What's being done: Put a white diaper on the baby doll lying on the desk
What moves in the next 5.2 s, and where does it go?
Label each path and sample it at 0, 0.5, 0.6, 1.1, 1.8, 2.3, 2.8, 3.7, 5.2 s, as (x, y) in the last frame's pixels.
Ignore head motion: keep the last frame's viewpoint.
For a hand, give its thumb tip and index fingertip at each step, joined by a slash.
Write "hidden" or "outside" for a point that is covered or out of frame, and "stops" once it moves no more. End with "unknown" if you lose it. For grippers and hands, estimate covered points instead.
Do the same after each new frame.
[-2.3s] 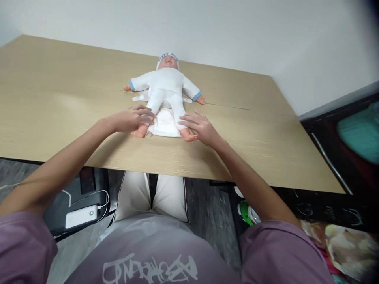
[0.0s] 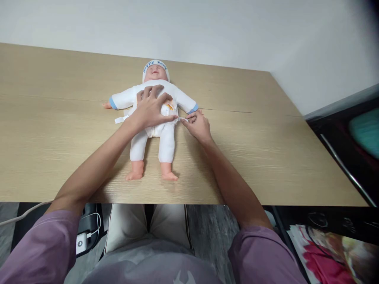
left hand: (178, 118)/(171, 101) (176, 123)/(172, 102) (175, 122)/(172, 102) (167, 115)/(164, 94) (135, 106)/(129, 107) (127, 120)/(117, 123) (139, 100)/(133, 106) (140, 99)/(132, 98) (151, 134)/(142, 135)
right hand: (181, 119)/(187, 119) (184, 112)/(190, 120) (179, 106)/(184, 115) (167, 117)/(163, 105) (171, 116)/(164, 107) (131, 106)/(134, 104) (134, 111)/(133, 91) (150, 93)/(144, 84) (156, 139)/(160, 133)

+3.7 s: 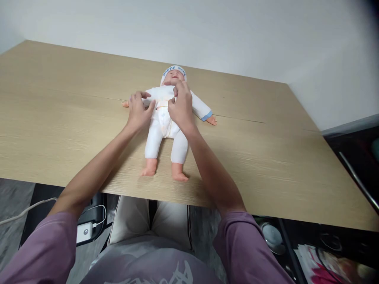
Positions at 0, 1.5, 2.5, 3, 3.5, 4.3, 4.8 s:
baby doll in white outfit: (169, 109) (169, 109) (169, 109) (169, 109) (171, 105) (171, 279) (154, 255)
left hand: (159, 100)/(151, 98) (166, 133)/(157, 133) (166, 129)/(159, 130) (158, 127)/(155, 124) (150, 103)/(142, 94) (126, 277)/(125, 255) (121, 279)/(116, 265)
right hand: (169, 95)/(164, 86) (170, 139)/(174, 134) (174, 134)/(179, 139) (185, 139)/(184, 134) (190, 104)/(196, 99) (193, 229)/(183, 214) (164, 212)/(155, 202)

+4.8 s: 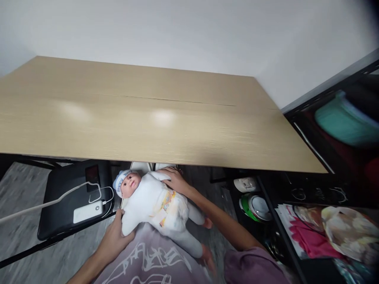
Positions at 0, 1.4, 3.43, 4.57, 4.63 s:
baby doll in white outfit: (157, 205) (157, 199) (147, 203) stops
white diaper with orange print: (172, 213) (171, 211) (176, 182) stops
left hand: (132, 229)/(127, 220) (158, 228)/(158, 230) (167, 210)/(172, 199) (171, 214)/(176, 200) (170, 214)/(176, 200)
right hand: (163, 180)/(155, 173) (165, 196)/(163, 200) (180, 189)/(184, 182) (187, 171)/(180, 169) (186, 173)/(181, 170)

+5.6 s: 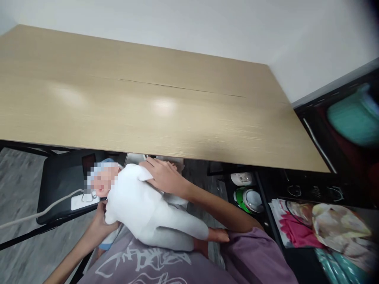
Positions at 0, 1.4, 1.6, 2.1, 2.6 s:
baby doll in white outfit: (142, 207) (165, 115) (165, 101) (167, 80) (166, 79)
right hand: (143, 177)/(141, 169) (185, 111)/(192, 110) (185, 97)/(191, 96) (184, 79)/(190, 80) (192, 87)/(198, 81)

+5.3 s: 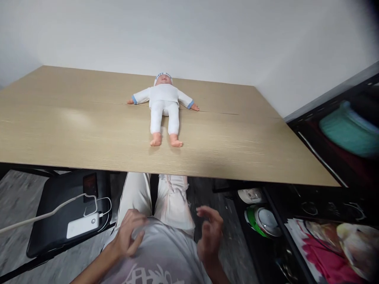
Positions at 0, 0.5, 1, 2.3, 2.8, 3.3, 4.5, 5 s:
baby doll in white outfit: (164, 101) (164, 101) (164, 101) (164, 101) (165, 101) (165, 89) (162, 84) (164, 92)
white diaper with orange print: (174, 204) (173, 204) (175, 200) (163, 167) (162, 169) (163, 175) (164, 126) (163, 126)
left hand: (146, 221)/(147, 216) (179, 191)/(174, 191) (170, 211)/(165, 196) (149, 142)/(153, 133) (165, 139)/(177, 140) (180, 114)/(184, 106) (177, 98)/(179, 89) (159, 124)/(163, 117)
right hand: (207, 217)/(201, 209) (180, 190)/(182, 190) (190, 202)/(197, 198) (155, 166)/(153, 152) (155, 166)/(153, 152) (153, 152)/(154, 139) (170, 114)/(173, 112) unknown

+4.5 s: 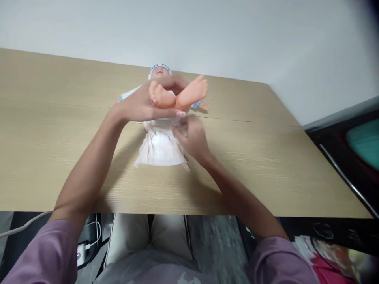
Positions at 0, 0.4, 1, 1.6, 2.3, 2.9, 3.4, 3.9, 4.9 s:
baby doll in white outfit: (163, 96) (163, 108) (161, 108) (160, 114) stops
white diaper with orange print: (162, 144) (162, 148) (162, 148) (161, 130) (160, 123) (161, 129) (160, 130) (158, 130) (156, 127)
left hand: (186, 120)/(190, 102) (156, 148)/(162, 136) (135, 148)/(153, 145) (156, 126)/(148, 130) (151, 100)/(147, 108) (181, 116)/(178, 108) (181, 128)/(177, 111) (179, 126)/(179, 96) (136, 107)/(128, 116)

